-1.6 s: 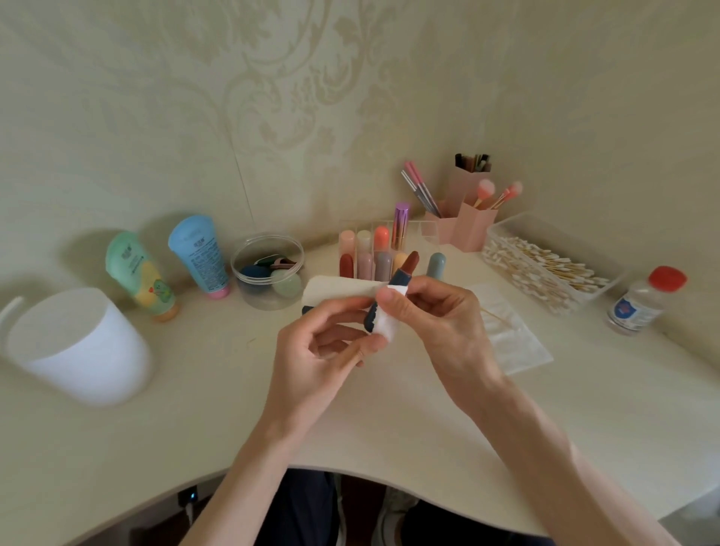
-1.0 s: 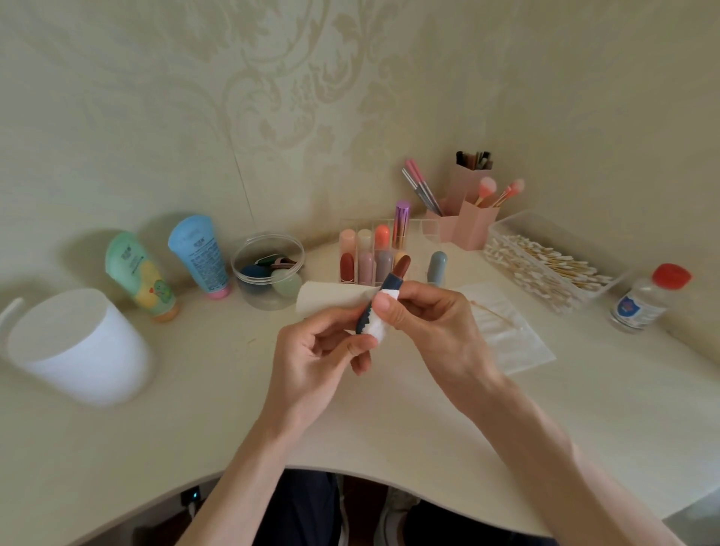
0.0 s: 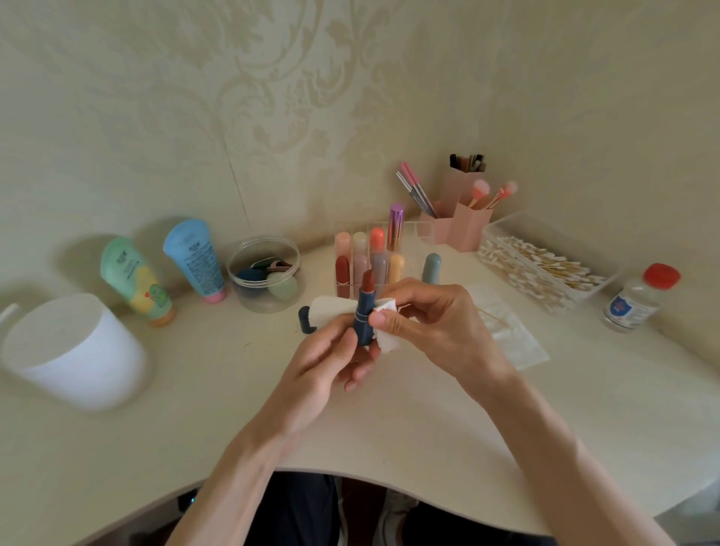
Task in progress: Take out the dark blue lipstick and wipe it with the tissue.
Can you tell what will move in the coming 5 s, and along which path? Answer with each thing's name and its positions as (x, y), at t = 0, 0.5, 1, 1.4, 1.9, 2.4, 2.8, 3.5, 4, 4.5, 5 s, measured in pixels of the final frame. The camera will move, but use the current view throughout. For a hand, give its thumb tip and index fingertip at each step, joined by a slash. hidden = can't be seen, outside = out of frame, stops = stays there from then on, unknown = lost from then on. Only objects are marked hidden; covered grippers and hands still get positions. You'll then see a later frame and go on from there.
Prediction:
dark blue lipstick: (364, 311) (363, 304) (358, 300) (367, 304) (359, 298) (360, 297) (357, 298) (369, 296) (374, 288) (369, 294) (375, 290)
white tissue: (349, 313) (373, 328) (380, 336) (378, 343) (375, 335) (371, 321) (368, 321) (371, 315) (378, 317) (367, 318) (370, 315)
left hand: (357, 327)/(381, 333) (352, 324)/(364, 331) (349, 317)/(361, 328) (355, 322)/(361, 334) (356, 325)/(355, 328) (358, 325)/(364, 330) (355, 323)/(359, 329) (378, 338)/(353, 315) (360, 326)/(360, 305) (359, 333)/(350, 316) (367, 328)/(365, 310)
right hand: (375, 316)/(375, 309) (375, 313)/(373, 318) (371, 311)/(372, 297) (367, 321)/(365, 311) (365, 314)/(374, 310) (369, 312)/(362, 306) (365, 317)/(361, 307) (369, 307)/(365, 312) (374, 295)/(360, 304) (369, 299)/(355, 305) (371, 300)/(362, 302)

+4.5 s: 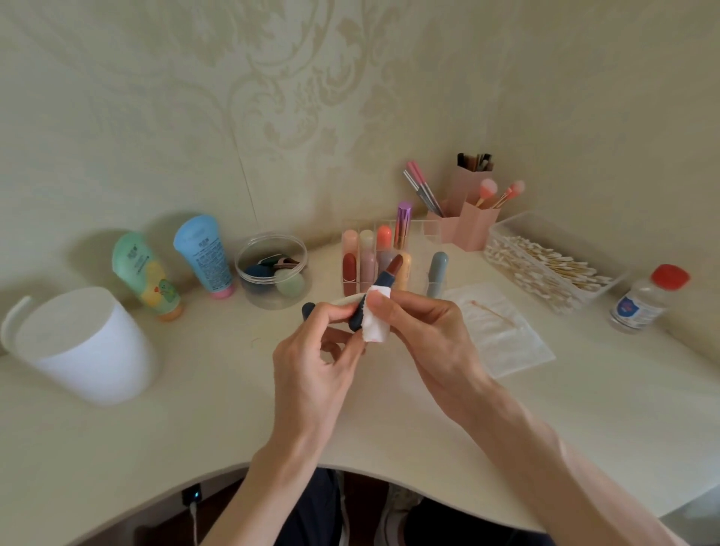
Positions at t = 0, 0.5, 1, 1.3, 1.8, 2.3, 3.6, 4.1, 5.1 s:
dark blue lipstick: (377, 292) (383, 287) (386, 285) (384, 287) (380, 291) (383, 290) (379, 293) (371, 312) (377, 295)
white tissue: (375, 315) (378, 312) (374, 317) (375, 319) (375, 311) (381, 313) (382, 317) (389, 322) (456, 337)
left hand: (366, 330)/(357, 313) (374, 325)/(373, 307) (364, 318)/(376, 332) (366, 323)/(386, 328) (379, 331)/(357, 292) (371, 332)/(366, 301) (368, 330)/(367, 315) (379, 346)/(374, 332) (383, 313)/(380, 302)
right hand: (377, 296)/(363, 302) (378, 297)/(370, 299) (375, 301)/(374, 314) (375, 302)/(376, 314) (380, 293)/(368, 305) (381, 293)/(369, 299) (382, 303)/(375, 308) (387, 307)/(380, 313) (438, 280)/(426, 282)

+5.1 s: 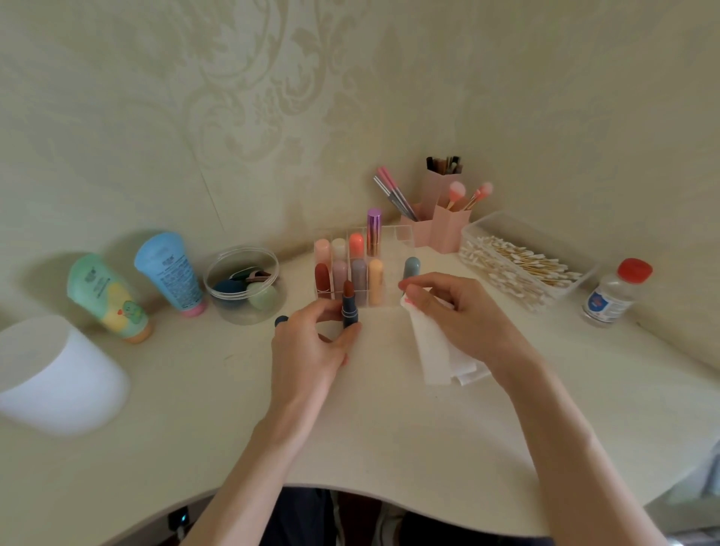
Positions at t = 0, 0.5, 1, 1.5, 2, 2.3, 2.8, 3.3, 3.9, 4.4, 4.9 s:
dark blue lipstick: (349, 305) (351, 304) (333, 303) stops
dark blue lipstick cap: (280, 321) (280, 321) (279, 328) (280, 326) (289, 340) (288, 338) (286, 334) (291, 335) (301, 330) stops
white tissue: (431, 342) (424, 346) (410, 360) (378, 402) (356, 393) (340, 397) (343, 383) (346, 394) (345, 366) (352, 347) (353, 347)
left hand: (357, 322)/(354, 312) (364, 322)/(353, 299) (287, 324)/(279, 305) (285, 329)/(283, 316) (295, 348)/(294, 332) (292, 346)/(296, 329) (293, 343)/(299, 327) (297, 342)/(303, 331) (294, 335)/(302, 322) (301, 333)/(308, 327) (305, 339)/(307, 328)
right hand: (410, 286)/(399, 288) (414, 274)/(403, 299) (390, 323)/(384, 305) (348, 355)/(350, 361) (329, 343)/(323, 333) (315, 336)/(309, 362) (322, 344)/(320, 330) (313, 347)/(312, 340) (320, 339)/(317, 337) (325, 335)/(324, 333) (324, 337)/(323, 335)

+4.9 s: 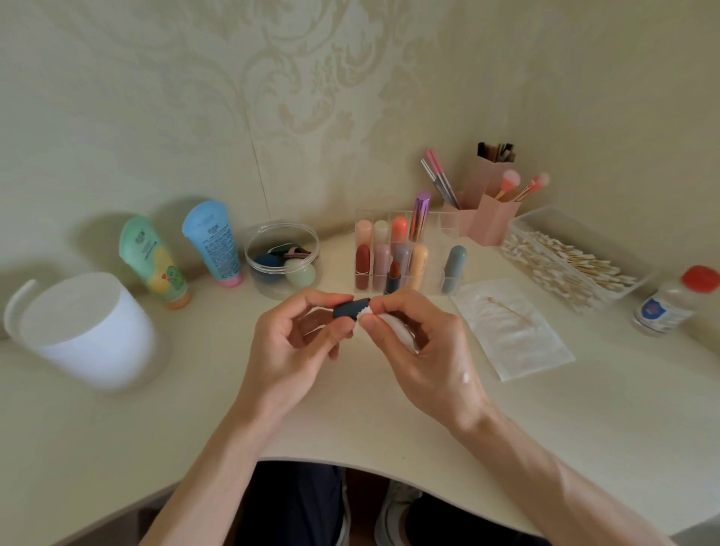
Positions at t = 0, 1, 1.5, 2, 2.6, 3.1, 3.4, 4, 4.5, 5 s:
dark blue lipstick cap: (351, 308) (357, 306) (355, 311) (352, 309) (354, 309) (343, 301) (348, 304) (323, 312) (321, 305) (321, 305)
white tissue: (398, 332) (401, 329) (398, 331) (397, 332) (401, 329) (418, 341) (407, 345) (418, 372) (410, 375) (421, 356)
left hand: (349, 319)/(351, 308) (340, 301)/(361, 299) (335, 298)/(363, 314) (352, 317)/(357, 308) (343, 302)/(367, 304) (335, 312)/(346, 293) (339, 317)/(350, 295) (323, 321)/(335, 288) (325, 310)/(318, 273) (405, 306)/(381, 293)
right hand: (369, 319)/(368, 317) (373, 315)/(373, 315) (369, 318)/(370, 316) (367, 319)/(368, 316) (371, 317)/(371, 315) (409, 288)/(398, 285) (396, 299)/(387, 291) (392, 341)/(393, 323) (395, 361)/(390, 344) (508, 299)/(501, 292)

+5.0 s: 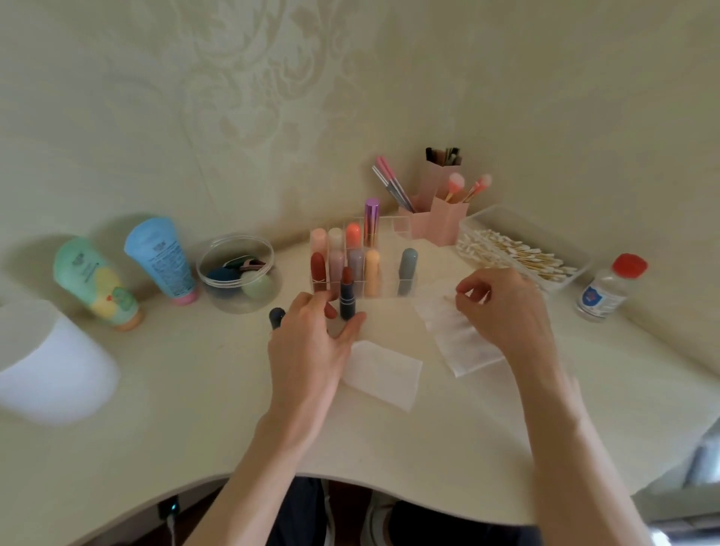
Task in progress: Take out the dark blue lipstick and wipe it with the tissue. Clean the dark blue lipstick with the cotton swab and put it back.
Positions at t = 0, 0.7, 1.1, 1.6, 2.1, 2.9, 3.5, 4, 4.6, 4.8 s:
dark blue lipstick: (348, 295) (373, 274) (346, 291) (334, 292) (329, 292) (324, 294) (325, 293) (322, 300) stops
wooden cotton swab: (458, 297) (446, 277) (375, 302) (364, 304) (364, 305) (363, 306) (362, 307) (362, 309) (376, 307) (376, 307)
left hand: (361, 311)/(338, 299) (380, 304)/(377, 297) (357, 328)/(366, 317) (357, 324)/(362, 317) (340, 317)/(346, 304) (346, 316)/(346, 298) (343, 317)/(338, 289) (343, 323)/(344, 301) stops
right hand: (461, 296)/(454, 290) (441, 282)/(438, 286) (377, 302)/(371, 303) (366, 305)/(355, 297) (365, 305)/(354, 296) (364, 305)/(353, 298) (364, 306)/(353, 299) (362, 310)/(349, 301) (370, 308)/(362, 311) (369, 308)/(362, 309)

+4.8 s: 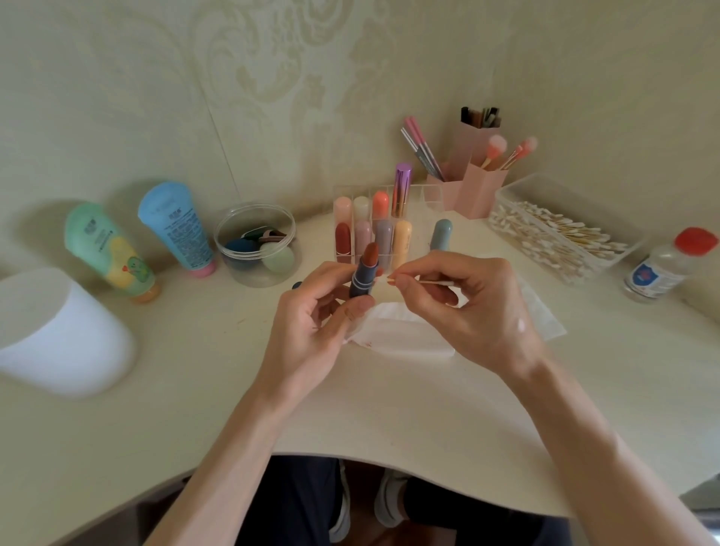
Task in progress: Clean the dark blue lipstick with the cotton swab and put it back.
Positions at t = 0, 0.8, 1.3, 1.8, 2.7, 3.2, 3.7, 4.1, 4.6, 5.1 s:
dark blue lipstick: (364, 274) (365, 273) (368, 282) (366, 272) (365, 273) (367, 274) (369, 279) (371, 276) (374, 265) (383, 265)
wooden cotton swab: (419, 281) (417, 281) (419, 280) (415, 286) (411, 286) (413, 286) (426, 279) (435, 258) (471, 258) (473, 253)
left hand: (371, 296)/(374, 273) (367, 293)/(376, 268) (379, 302)/(365, 282) (369, 293)/(379, 275) (367, 293)/(377, 263) (365, 292)/(372, 277) (360, 296)/(375, 282) (362, 295)/(371, 278) (384, 283)/(375, 272) (392, 282)/(379, 268)
right hand: (402, 284)/(396, 284) (405, 282)/(398, 285) (404, 282)/(397, 283) (400, 284)/(396, 283) (400, 286)/(393, 287) (400, 285)/(393, 287) (408, 280)/(404, 283) (425, 255)/(415, 256) (463, 253)/(466, 255) (471, 256)/(465, 251)

